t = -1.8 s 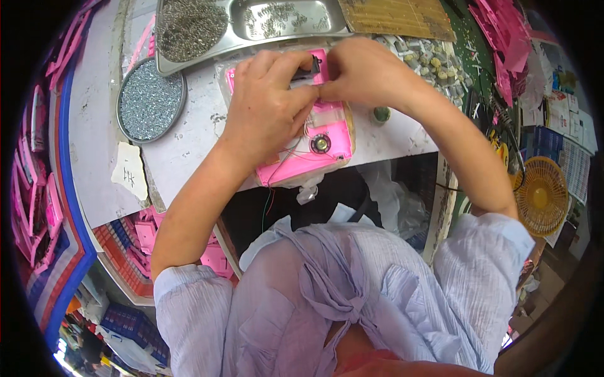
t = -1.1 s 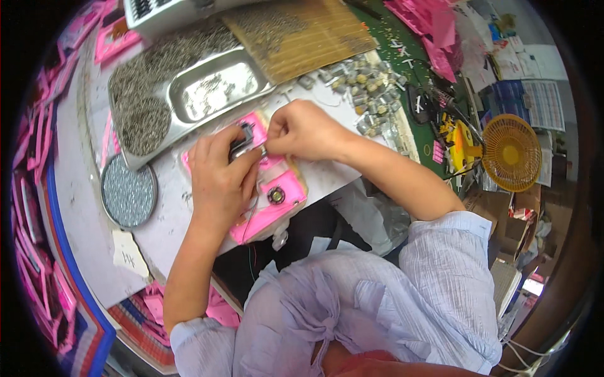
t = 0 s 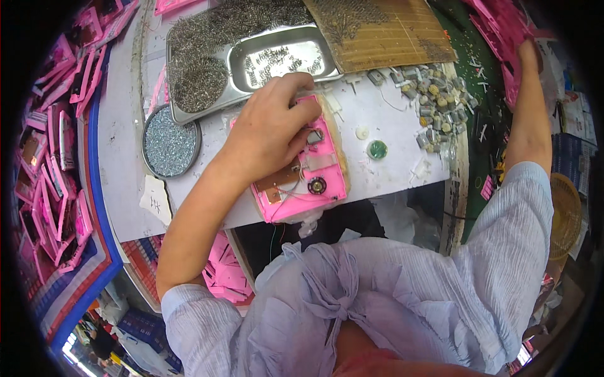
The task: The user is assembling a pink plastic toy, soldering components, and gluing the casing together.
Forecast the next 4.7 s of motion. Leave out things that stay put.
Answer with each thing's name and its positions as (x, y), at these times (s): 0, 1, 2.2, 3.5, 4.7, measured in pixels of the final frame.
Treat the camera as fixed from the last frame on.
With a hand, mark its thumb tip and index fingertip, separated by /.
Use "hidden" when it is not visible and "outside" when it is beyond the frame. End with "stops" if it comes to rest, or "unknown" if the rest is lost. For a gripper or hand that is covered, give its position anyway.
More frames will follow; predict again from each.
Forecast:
pink plastic back cover: hidden (500, 42) (288, 158) stops
left hand: (298, 132)/(304, 113) (336, 148)/(338, 96) (277, 186)/(234, 146) (172, 150)/(168, 154) (236, 137)/(222, 150)
right hand: (506, 32)/(516, 30) (492, 48)/(503, 25) (333, 169)/(324, 146) (184, 135)/(183, 129) (289, 80)/(290, 76)

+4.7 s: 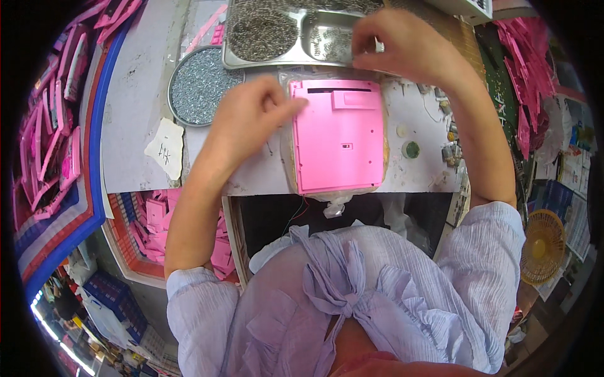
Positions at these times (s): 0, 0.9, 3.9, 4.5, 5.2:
gray electric screwdriver: hidden hidden hidden (516, 194) (528, 135)
left hand: (293, 95)/(271, 105) (194, 81)/(188, 83) (366, 151)/(354, 148) (359, 180)/(359, 172) (207, 81)/(200, 83)
right hand: (366, 62)/(366, 59) (219, 52)/(220, 49) (502, 70)/(479, 19) (465, 236)/(447, 147) (492, 134)/(493, 80)

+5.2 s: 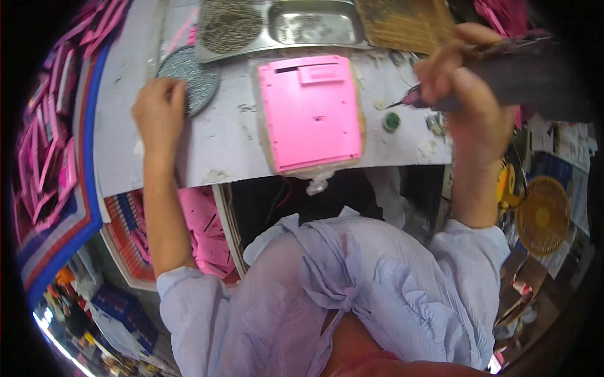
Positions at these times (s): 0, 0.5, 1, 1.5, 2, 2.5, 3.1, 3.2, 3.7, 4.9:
gray electric screwdriver: (505, 80) (474, 174) (483, 182) (452, 113) (430, 20) (432, 45) (354, 1) outside outside (349, 73)
left hand: (184, 82)/(178, 85) (216, 89)/(214, 79) (320, 134)/(316, 126) (320, 137)/(316, 130) (322, 140)/(316, 136) (310, 137)/(306, 129) (262, 125)/(251, 123) (274, 134)/(261, 139) (304, 150)/(292, 150) (222, 103)/(211, 91)
right hand: (457, 74)/(447, 23) (400, 171)/(410, 144) (387, 172)/(403, 161) (363, 107)/(384, 100) (355, 28)/(368, 28) (418, 70)/(377, 30) (303, 29)/(285, 8) (282, 11)/outside (249, 32)/(266, 26) (273, 129)/(274, 85)

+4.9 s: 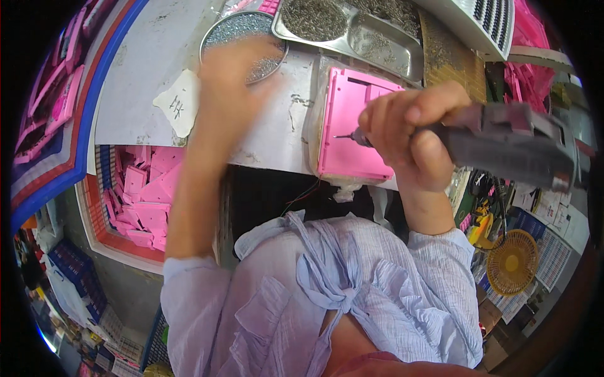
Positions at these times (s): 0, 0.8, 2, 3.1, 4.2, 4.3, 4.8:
pink toy casing with electronics: (361, 126) (361, 126) (361, 126) (331, 95) hidden hidden hidden
pink plastic back cover: (362, 124) (362, 124) (362, 124) (331, 93) hidden hidden hidden
gray electric screwdriver: (486, 144) (469, 171) (526, 176) (524, 181) (540, 127) (543, 120) hidden
left hand: (276, 86)/(270, 70) (316, 151)/(313, 144) (353, 150)/(377, 130) (285, 99)/(272, 76) unknown
right hand: (415, 151)/(410, 110) (371, 165)/(372, 127) (490, 154)/(489, 138) (531, 178)/(535, 161) (506, 130)/(498, 86) (515, 126)/(535, 102) (400, 95)/(390, 53)

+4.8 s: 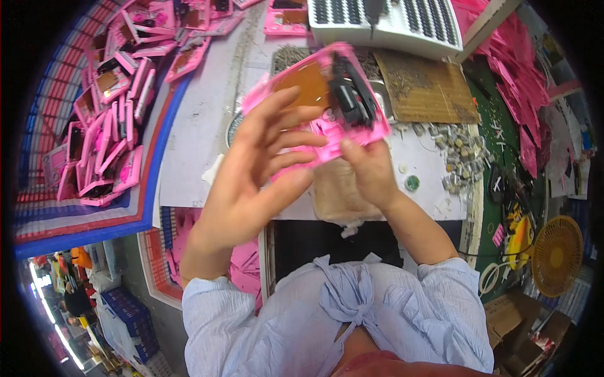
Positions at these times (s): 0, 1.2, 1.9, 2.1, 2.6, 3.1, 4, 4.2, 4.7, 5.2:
pink toy casing with electronics: (316, 108) (346, 171) stops
left hand: (302, 162)/(289, 101) (360, 202)/(374, 188) (354, 218)/(363, 210) (344, 237)/(351, 230) (323, 249)/(326, 244) (320, 227)/(320, 219) (319, 225)/(319, 216) (320, 224)/(319, 214) (313, 227)/(316, 215) (366, 108)/(361, 102)
right hand: (337, 141)/(329, 113) (375, 242)/(369, 231) (384, 251)/(368, 244) (363, 217)/(354, 201) (331, 227)/(330, 212) (416, 74)/(417, 69) (367, 202)/(367, 192) (367, 205)/(366, 193) (447, 213)/(442, 201) (446, 193)/(445, 187)

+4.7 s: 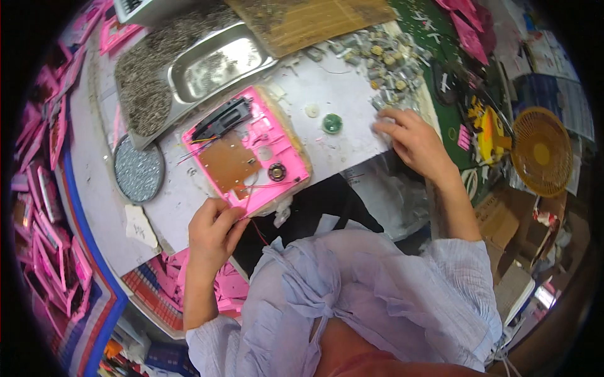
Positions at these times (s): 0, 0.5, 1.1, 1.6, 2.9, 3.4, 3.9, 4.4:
white plastic latch: hidden (383, 115) (236, 73) (223, 71) (304, 195) (314, 191) (325, 138) (283, 145)
tiny metal spring: hidden hidden (231, 74) (209, 73) (277, 200) hidden hidden hidden
left hand: (246, 222)/(241, 210) (239, 60)/(231, 56) (232, 80)/(226, 69) (208, 71)/(216, 82) (264, 207)/(270, 196) (268, 161)/(272, 146) (268, 146)/(263, 141) (245, 153)/(240, 152)
right hand: (395, 138)/(383, 127) (384, 119)/(382, 112) (239, 69)/(255, 70) (226, 70)/(223, 59) (315, 205)/(297, 189) (328, 192)/(307, 180) (332, 146)/(320, 128) (300, 146)/(286, 135)

